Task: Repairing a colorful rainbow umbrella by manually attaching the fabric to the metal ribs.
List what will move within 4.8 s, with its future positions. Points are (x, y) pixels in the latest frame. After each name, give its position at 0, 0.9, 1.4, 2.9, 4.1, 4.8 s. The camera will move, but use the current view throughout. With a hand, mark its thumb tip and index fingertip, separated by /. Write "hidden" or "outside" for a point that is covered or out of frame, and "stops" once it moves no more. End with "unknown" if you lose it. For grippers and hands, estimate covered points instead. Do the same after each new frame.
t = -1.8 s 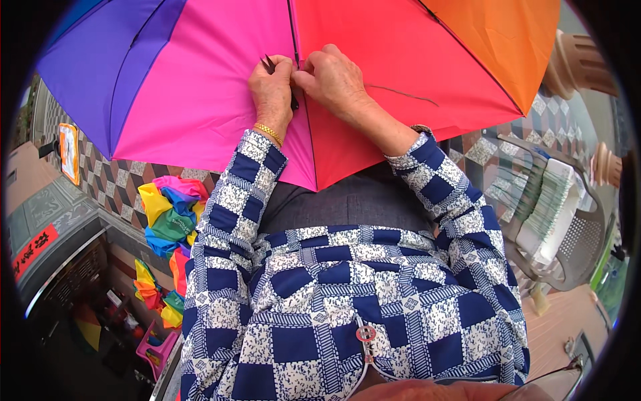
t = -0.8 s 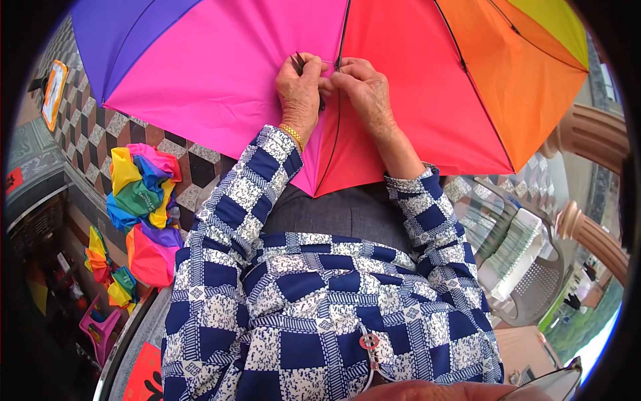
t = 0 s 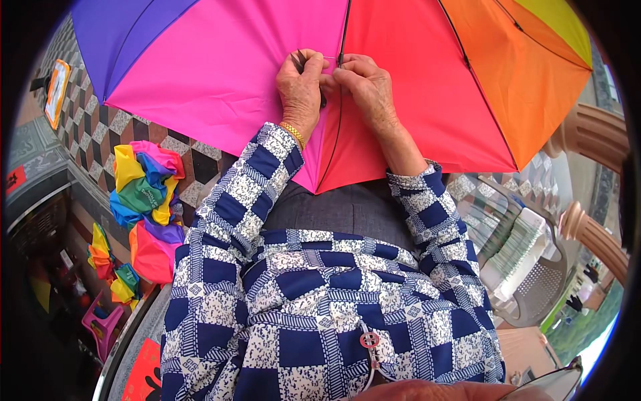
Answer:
rainbow umbrella: (340, 52) (338, 56) (333, 53) (332, 56) (324, 53) (324, 54)
sewing needle with thread: (329, 57) (346, 59) (388, 49) (334, 59) (334, 62) (327, 61)
left hand: (317, 54)/(318, 56) (329, 60)/(328, 64) (317, 61)/(319, 64) (322, 57)/(323, 61) (315, 56)/(317, 60) (315, 56)/(316, 60)
right hand: (339, 75)/(338, 75) (359, 54)/(359, 56) (426, 36)/(420, 31) (343, 62)/(340, 59) (347, 71)/(348, 65) (335, 63)/(338, 63)

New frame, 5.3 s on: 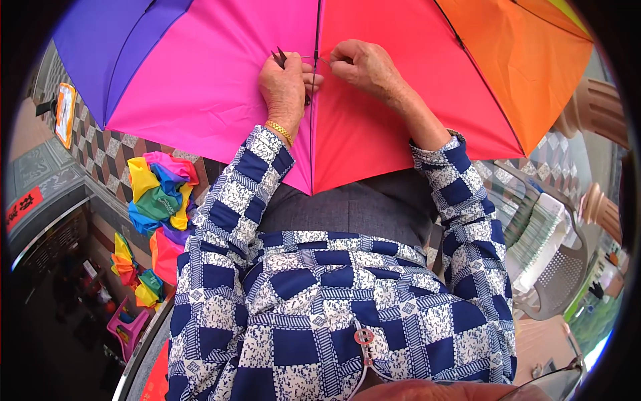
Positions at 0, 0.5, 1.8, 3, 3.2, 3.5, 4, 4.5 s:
black thread snips: (288, 70) (290, 74) (295, 66) (304, 65) (302, 65) stops
sewing needle with thread: (311, 56) (323, 57) (317, 53) (327, 59) (326, 64) (340, 55) (345, 69) (342, 56)
left hand: (294, 54)/(299, 58) (303, 55)/(305, 58) (304, 51)/(307, 58) (319, 53)/(320, 59) stops
right hand: (338, 64)/(338, 60) (339, 66)/(336, 61) (322, 66)/(330, 73) (328, 67)/(332, 72) (333, 71)/(337, 71) (344, 62)/(351, 59) (352, 75)/(350, 70) (352, 56)/(351, 54)

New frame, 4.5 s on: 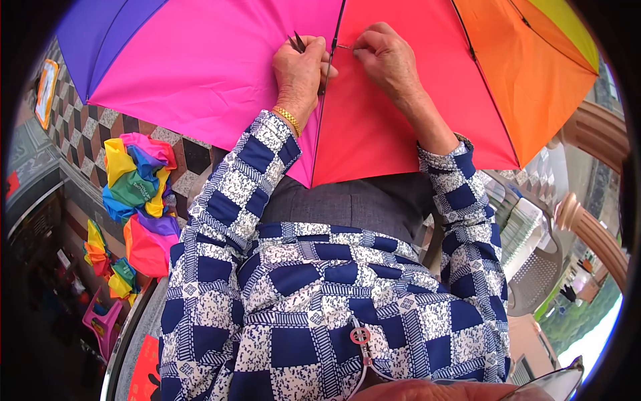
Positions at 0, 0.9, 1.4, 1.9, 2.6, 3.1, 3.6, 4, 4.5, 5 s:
rainbow umbrella: (335, 40) (333, 39) (330, 39) (339, 35) (340, 26) (331, 23) (326, 28) (314, 28) (321, 36) (330, 35)
black thread snips: (304, 55) (279, 33) (327, 50) (325, 32) (303, 41) (315, 42) (320, 41) (316, 39) (299, 32) (300, 33)
sewing needle with thread: (349, 46) (444, 42) (458, 43) (349, 40) (347, 41) (406, 32) (404, 30) (410, 26) (346, 56) (323, 41)
left hand: (323, 40)/(323, 45) (310, 31)/(305, 33) (339, 50)/(338, 38) (348, 38)/(345, 40) (324, 34)/(321, 37) (326, 43)/(319, 43) (328, 46)/(318, 39) (314, 42)/(310, 33) (323, 36)/(316, 38) (324, 36)/(319, 42)
right hand: (359, 48)/(358, 45) (458, 35)/(452, 37) (470, 40)/(468, 37) (351, 60)/(350, 54) (353, 47)/(348, 43) (407, 34)/(408, 32) (407, 30)/(405, 29) (415, 26)/(413, 28) (358, 57)/(354, 53) (329, 46)/(325, 42)

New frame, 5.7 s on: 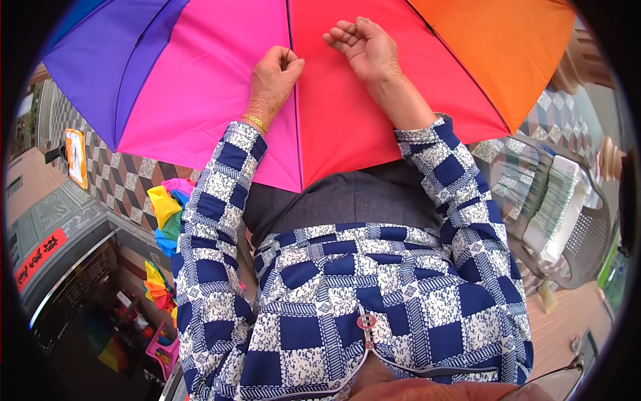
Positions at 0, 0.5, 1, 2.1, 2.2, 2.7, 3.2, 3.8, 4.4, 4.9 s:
rainbow umbrella: (293, 54) (289, 56) (293, 55) (296, 57) (296, 53) (313, 42) (353, 71) (325, 57) stops
black thread snips: (285, 63) (295, 67) (287, 70) (253, 135) (256, 152) (284, 151) (323, 81) (304, 25) stops
sewing needle with thread: (355, 23) (375, 25) (387, 12) (375, 133) (392, 132) (419, 104) (459, 137) (358, 19) (336, 15) (335, 14)
left hand: (297, 62)/(292, 62) (302, 69)/(295, 61) (294, 75)/(284, 67) (266, 149)/(261, 120) (262, 163)/(260, 135) (284, 154)/(288, 141) (346, 99)/(341, 103) (322, 16)/(323, 19) (318, 18)/(319, 21) (316, 16)/(316, 19)
right hand: (353, 21)/(350, 22) (382, 26)/(379, 29) (395, 13)/(391, 15) (377, 158)/(372, 142) (385, 161)/(385, 150) (429, 118)/(428, 113) (460, 157)/(457, 153) (365, 19)/(361, 14) (347, 15)/(347, 16) unknown

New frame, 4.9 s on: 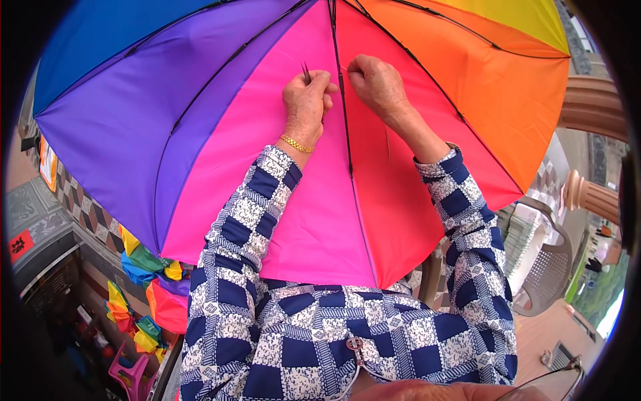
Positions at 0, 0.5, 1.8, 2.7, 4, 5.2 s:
sewing needle with thread: (344, 73) (343, 71) (326, 67) (326, 67) (376, 49) (346, 63)
left hand: (327, 74)/(326, 78) (325, 74)/(324, 76) (317, 63)/(318, 70) stops

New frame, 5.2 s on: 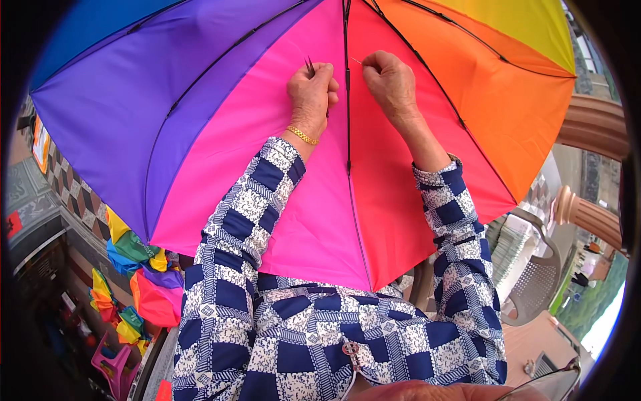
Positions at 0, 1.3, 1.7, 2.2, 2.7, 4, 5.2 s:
black thread snips: hidden (314, 71) (312, 69) (317, 65) (318, 58) (299, 61) (315, 61)
sewing needle with thread: (358, 61) (351, 65) (345, 59) (344, 61) (344, 57) (328, 57) (337, 59)
right hand: (369, 68)/(367, 64) (360, 66)/(356, 64) (356, 63)/(351, 60) (353, 65)/(350, 60) (353, 59)/(350, 58) (361, 74)/(363, 70) (361, 82)/(363, 81)

